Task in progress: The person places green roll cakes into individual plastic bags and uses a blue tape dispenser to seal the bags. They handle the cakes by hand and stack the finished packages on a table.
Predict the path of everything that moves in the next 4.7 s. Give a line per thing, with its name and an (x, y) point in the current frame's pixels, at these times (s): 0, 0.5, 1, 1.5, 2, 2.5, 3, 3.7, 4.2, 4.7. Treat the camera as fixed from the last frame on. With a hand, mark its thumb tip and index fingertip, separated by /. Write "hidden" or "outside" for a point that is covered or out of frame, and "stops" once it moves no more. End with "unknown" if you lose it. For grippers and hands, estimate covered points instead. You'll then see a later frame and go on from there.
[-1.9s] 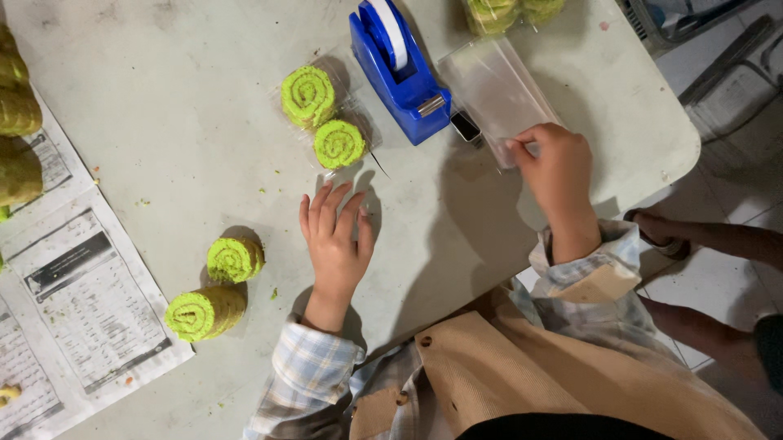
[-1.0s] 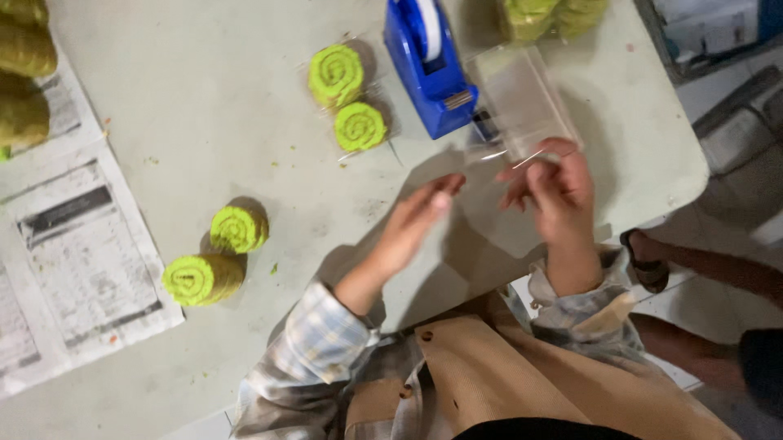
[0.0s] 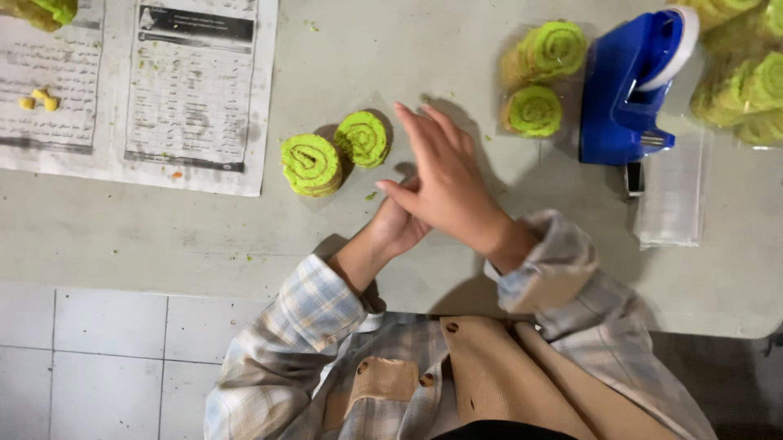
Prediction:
green roll cake slice: (361, 138) (360, 138) (359, 142) (356, 142) (364, 134) (400, 142) (437, 150) (474, 201) (466, 198) (463, 195)
left hand: (422, 174)/(442, 154) (433, 189)/(459, 177) (433, 186)/(458, 175) (433, 183)/(458, 174) (432, 186)/(457, 176) (433, 186)/(458, 177) (414, 172)/(455, 172) (421, 151)/(486, 175) (419, 146)/(483, 173) (416, 146)/(480, 171)
right hand: (377, 181)/(402, 105) (370, 171)/(351, 86) (371, 170)/(343, 93) (369, 170)/(337, 96) (387, 141)/(341, 83) (364, 126)/(343, 112) (433, 181)/(430, 116) (470, 227)/(469, 174) (462, 236)/(471, 165) (461, 237)/(478, 161)

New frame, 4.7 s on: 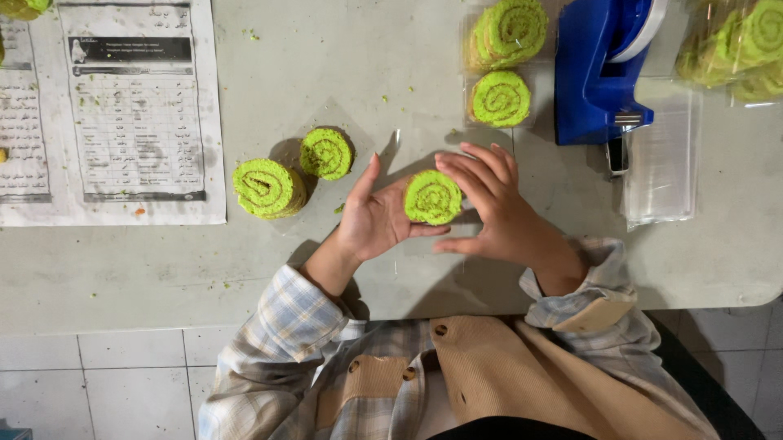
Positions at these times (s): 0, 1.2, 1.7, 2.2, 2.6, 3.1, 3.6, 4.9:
green roll cake slice: (432, 198) (427, 189) (425, 181) (438, 186) (444, 191) (440, 194) (436, 189) (434, 185)
clear plastic bag: (428, 183) (430, 164) (414, 150) (420, 161) (442, 182) (441, 189) (436, 186) (434, 181)
left hand: (372, 156)/(445, 172) (426, 199)/(436, 157) (423, 191)/(426, 146) (427, 200)/(430, 149) (406, 188)/(420, 157) (437, 210)/(433, 169) (436, 202)/(431, 169) (430, 195)/(424, 167)
right hand: (431, 245)/(438, 165) (448, 192)/(457, 185) (436, 197)/(445, 167) (445, 193)/(442, 175) (451, 193)/(452, 173) (446, 199)/(448, 180) (456, 186)/(454, 174) (570, 137)/(561, 132)

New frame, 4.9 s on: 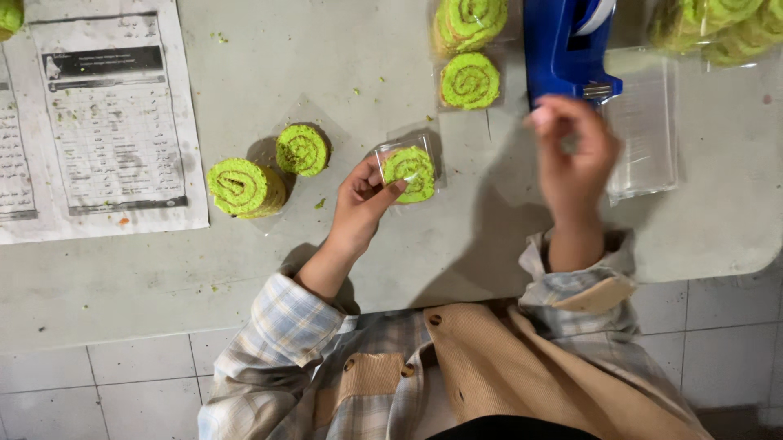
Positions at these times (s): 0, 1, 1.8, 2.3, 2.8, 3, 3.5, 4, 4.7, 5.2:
green roll cake slice: (409, 174) (509, 151) (503, 155) (472, 168) (451, 172) (451, 172) (451, 170) (451, 167) (458, 175) (459, 180)
clear plastic bag: (409, 170) (508, 151) (501, 156) (471, 168) (449, 170) (448, 171) (449, 168) (449, 166) (457, 174) (459, 180)
small piece of clear tape: hidden hidden (606, 105) (591, 137) (468, 174) (462, 174) (457, 171) (455, 167) hidden hidden
left hand: (405, 184)/(398, 157) (501, 159)/(502, 137) (498, 166)/(492, 142) (459, 180)/(457, 158) (453, 181)/(446, 151) (452, 181)/(445, 149) (452, 180)/(444, 147) (452, 177)/(442, 145) (453, 187)/(444, 153) (457, 191)/(452, 155)
right hand: (536, 114)/(528, 110) (612, 70)/(602, 72) (600, 110)/(606, 119) (591, 137)/(598, 148) (470, 183)/(471, 176) (463, 182)/(464, 177) (459, 175)/(463, 170) (452, 173)/(465, 166) (452, 164)/(501, 127) (454, 185)/(489, 120)

